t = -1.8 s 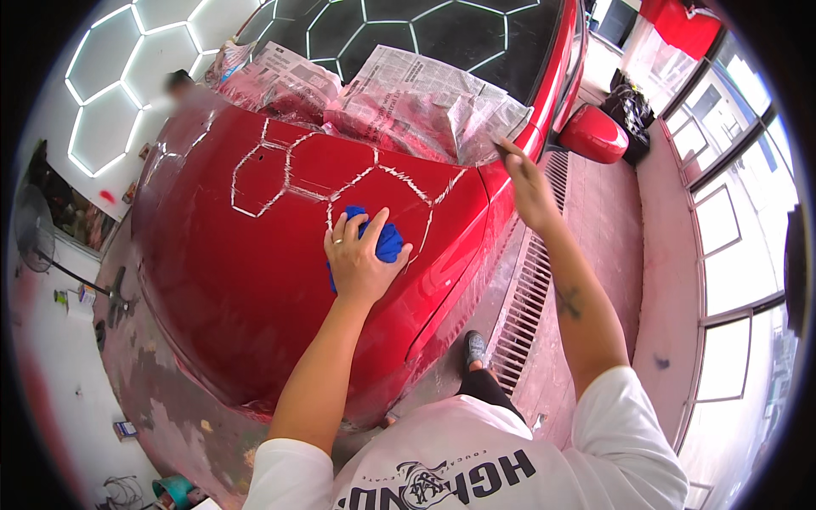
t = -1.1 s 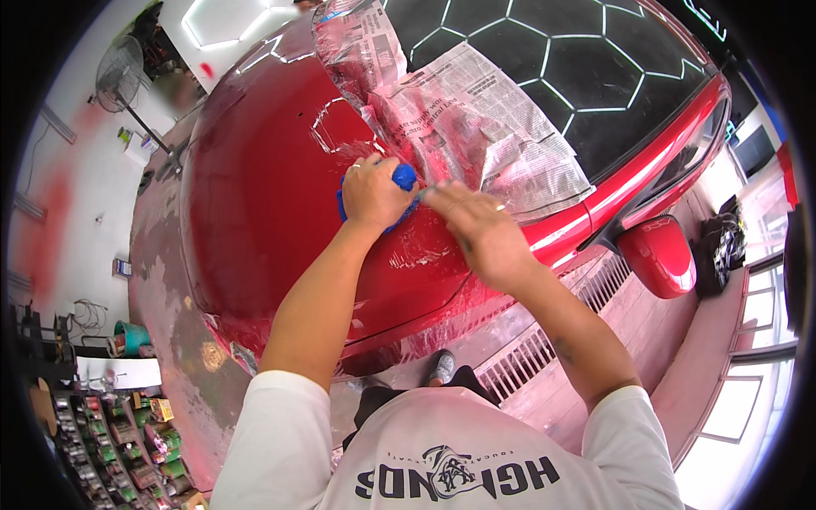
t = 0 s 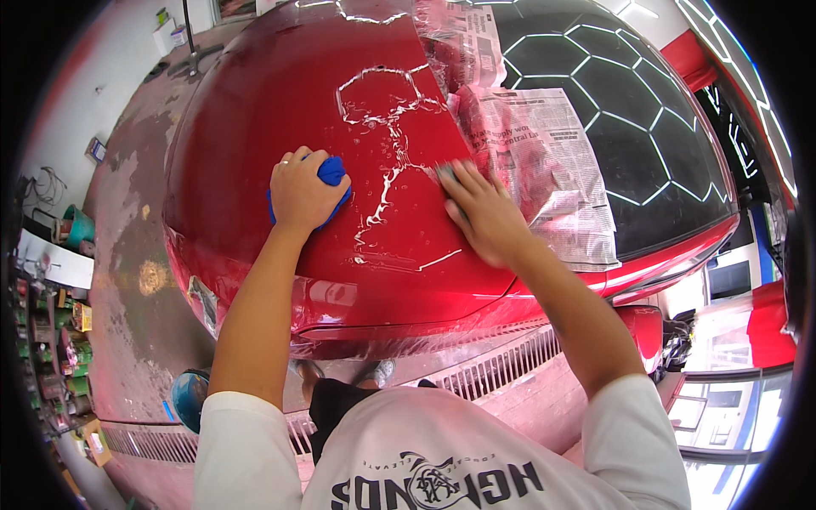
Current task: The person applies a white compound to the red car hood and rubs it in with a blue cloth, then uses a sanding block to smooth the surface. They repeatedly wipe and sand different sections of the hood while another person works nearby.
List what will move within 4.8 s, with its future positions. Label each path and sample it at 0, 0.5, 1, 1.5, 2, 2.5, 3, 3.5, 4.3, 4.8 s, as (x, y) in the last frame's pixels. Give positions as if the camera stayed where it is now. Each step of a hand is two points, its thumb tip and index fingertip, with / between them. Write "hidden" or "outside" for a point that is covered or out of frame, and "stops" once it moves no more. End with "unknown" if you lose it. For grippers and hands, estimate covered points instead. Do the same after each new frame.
blue cloth: (319, 185) (330, 184) (341, 184) (333, 186) (326, 185) (327, 187) (339, 190) (331, 193) stops
dark gray sanding block: (446, 173) (434, 129) (426, 98) (456, 156) (499, 253) (438, 201) (407, 74) (413, 126) (427, 82) (444, 137)
left hand: (341, 173)/(323, 161) (351, 177)/(335, 162) (363, 183)/(348, 169) (357, 185)/(343, 170) (352, 186)/(339, 170) (351, 188)/(339, 172) (362, 194)/(350, 179) (359, 193)/(347, 178) stops
right hand: (454, 214)/(451, 180) (432, 165)/(433, 134) (424, 127)/(427, 107) (461, 186)/(457, 155) (498, 287)/(491, 247) (444, 239)/(438, 198) (399, 99)/(404, 82) (419, 152)/(419, 124) (427, 111)/(429, 92) (445, 164)/(444, 133)

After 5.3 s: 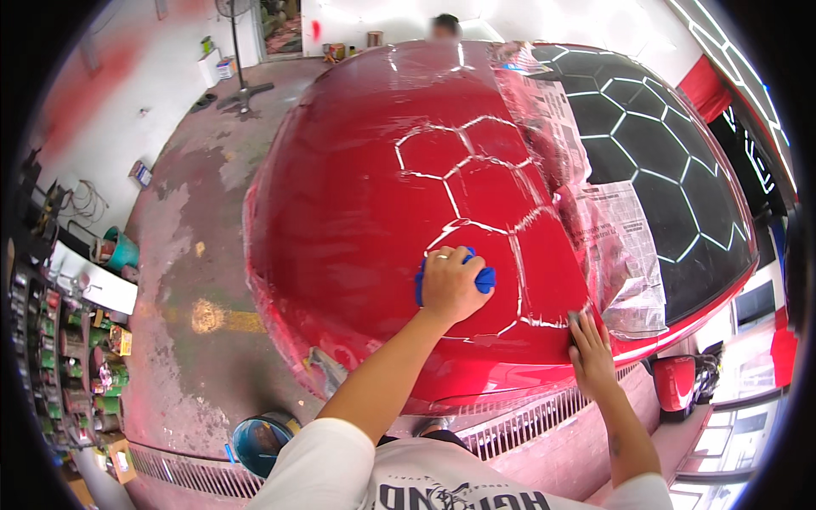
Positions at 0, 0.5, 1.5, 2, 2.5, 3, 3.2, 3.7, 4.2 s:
blue cloth: (464, 275) (346, 331) (182, 477) (213, 437) (242, 418) (255, 440) (283, 429) (279, 434) (271, 432)
dark gray sanding block: (575, 319) (482, 429) (395, 455) (347, 503) (299, 482) (272, 452) (292, 449) (279, 445) (256, 505)
left hand: (487, 284)/(481, 268) (362, 340)/(353, 323) (153, 469)/(171, 469) (218, 434)/(217, 426) (253, 421)/(257, 414) (254, 445)/(270, 434) (271, 436)/(290, 433) (269, 435)/(283, 428) (279, 435)/(287, 429)
right hand: (574, 344)/(575, 317) (499, 444)/(486, 426) (399, 463)/(406, 453) (344, 509)/outside (291, 489)/(302, 479) (270, 452)/(278, 453) (274, 441)/(291, 442) (271, 449)/(281, 447) (255, 504)/(271, 507)

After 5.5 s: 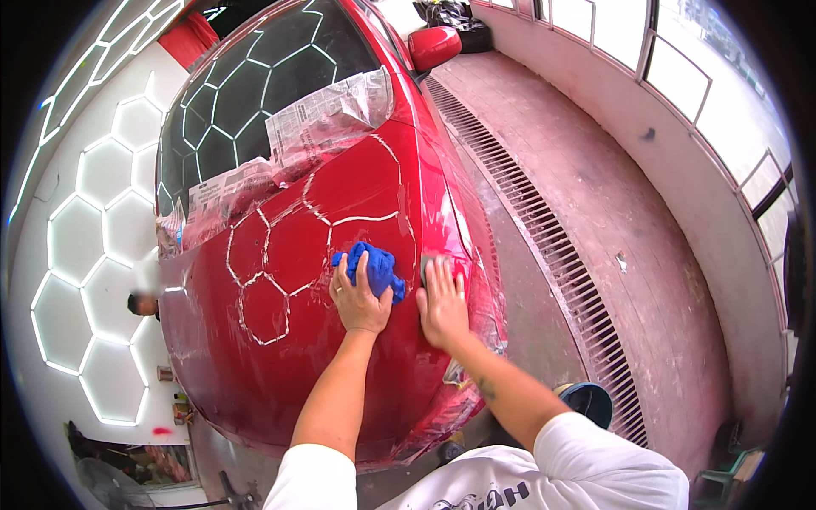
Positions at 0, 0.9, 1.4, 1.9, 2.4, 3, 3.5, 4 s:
dark gray sanding block: (430, 268) (441, 249) (431, 230) (422, 163) (439, 142) (418, 209) (423, 275) (428, 319)
left hand: (387, 283)/(363, 251) (408, 285)/(376, 250) (402, 288)/(369, 258) (401, 288)/(368, 254) (402, 284)/(370, 251) (396, 292)/(362, 259) (394, 291)/(362, 260) (395, 284)/(362, 253)
right hand: (419, 290)/(433, 261) (441, 254)/(439, 226) (431, 242)/(433, 212) (425, 184)/(433, 161) (431, 175)/(438, 156) (420, 232)/(425, 205) (415, 298)/(425, 265) (420, 341)/(429, 305)

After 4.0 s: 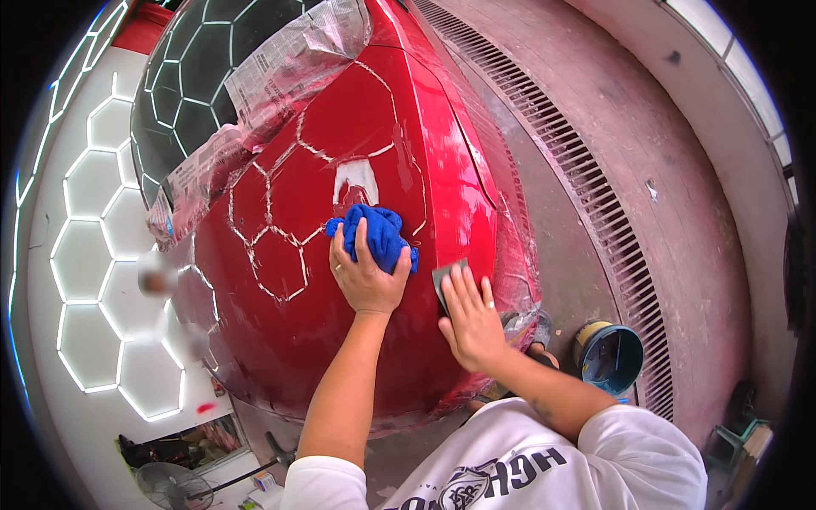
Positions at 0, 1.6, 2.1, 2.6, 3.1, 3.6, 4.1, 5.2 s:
blue cloth: (374, 237) (408, 279) (336, 387) (249, 372) (259, 371) (228, 360) (199, 330) (178, 283)
dark gray sanding block: (447, 283) (489, 206) (466, 363) (422, 427) (382, 450) (353, 464) (251, 408) (215, 341)
left hand: (405, 246)/(360, 217) (442, 302)/(419, 276) (358, 402)/(338, 398) (266, 374)/(243, 370) (275, 381)/(256, 370) (243, 369)/(221, 359) (207, 334)/(194, 327) (183, 289)/(172, 279)
right hand: (441, 310)/(448, 267) (485, 225)/(490, 194) (449, 374)/(476, 350) (415, 435)/(426, 416) (425, 473)/(440, 464) (348, 460)/(361, 450) (245, 419)/(257, 403) (213, 349)/(218, 343)

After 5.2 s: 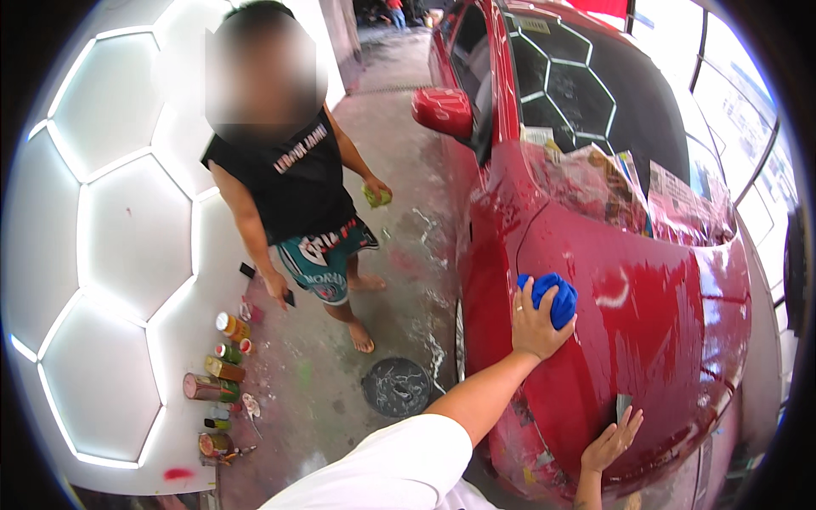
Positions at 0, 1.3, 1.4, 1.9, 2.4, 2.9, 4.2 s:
blue cloth: (549, 300) (541, 283) (552, 259) (684, 264) (676, 302) (532, 220) (537, 205)
dark gray sanding block: (624, 409) (613, 405) (611, 403) (603, 415) (612, 415) (614, 407) (531, 271)
left hand: (570, 316)/(552, 284) (550, 296)/(543, 265) (562, 273)/(559, 244) (696, 280)/(697, 262) (685, 322)/(690, 310) (539, 230)/(532, 210) (555, 218)/(557, 197)
right hand: (615, 425)/(631, 409) (601, 422)/(617, 406) (598, 421)/(614, 405) (595, 431)/(603, 417) (605, 434)/(615, 418) (610, 426)/(621, 408) (525, 294)/(534, 268)

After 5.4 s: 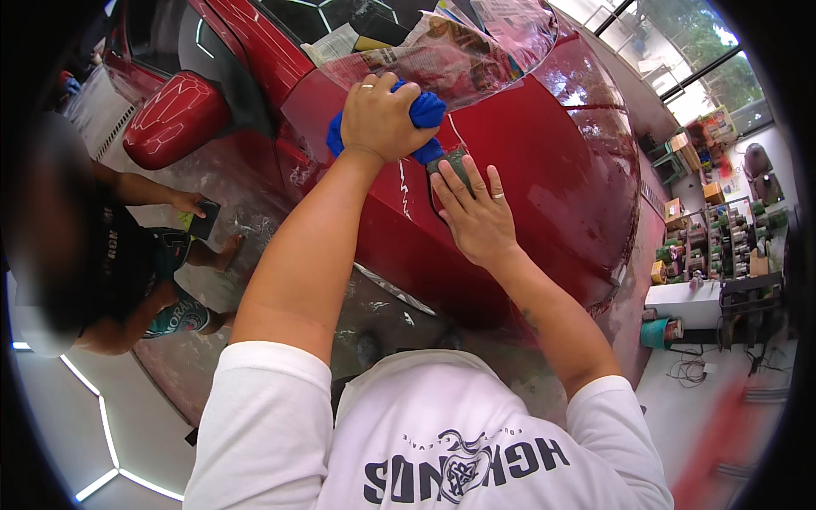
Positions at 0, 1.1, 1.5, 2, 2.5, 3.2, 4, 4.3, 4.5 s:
blue cloth: (395, 124) (395, 117) (378, 99) (378, 98) (380, 96) (380, 98) (384, 101) (469, 149) (507, 113)
dark gray sanding block: (450, 175) (459, 197) (441, 145) (444, 149) (436, 117) (439, 140) (522, 173) (590, 285) (621, 276)
left hand: (429, 121)/(414, 97) (431, 115)/(412, 93) (402, 94)/(381, 69) (403, 93)/(382, 65) (405, 89)/(384, 64) (403, 92)/(381, 69) (404, 109)/(403, 70) (489, 168)/(489, 145) (525, 124)/(520, 108)
right hand: (451, 217)/(443, 182) (437, 224)/(443, 187) (429, 180)/(434, 143) (428, 184)/(434, 148) (425, 156)/(432, 121) (423, 174)/(430, 136) (549, 165)/(522, 150) (609, 291)/(594, 270) (618, 284)/(618, 265)

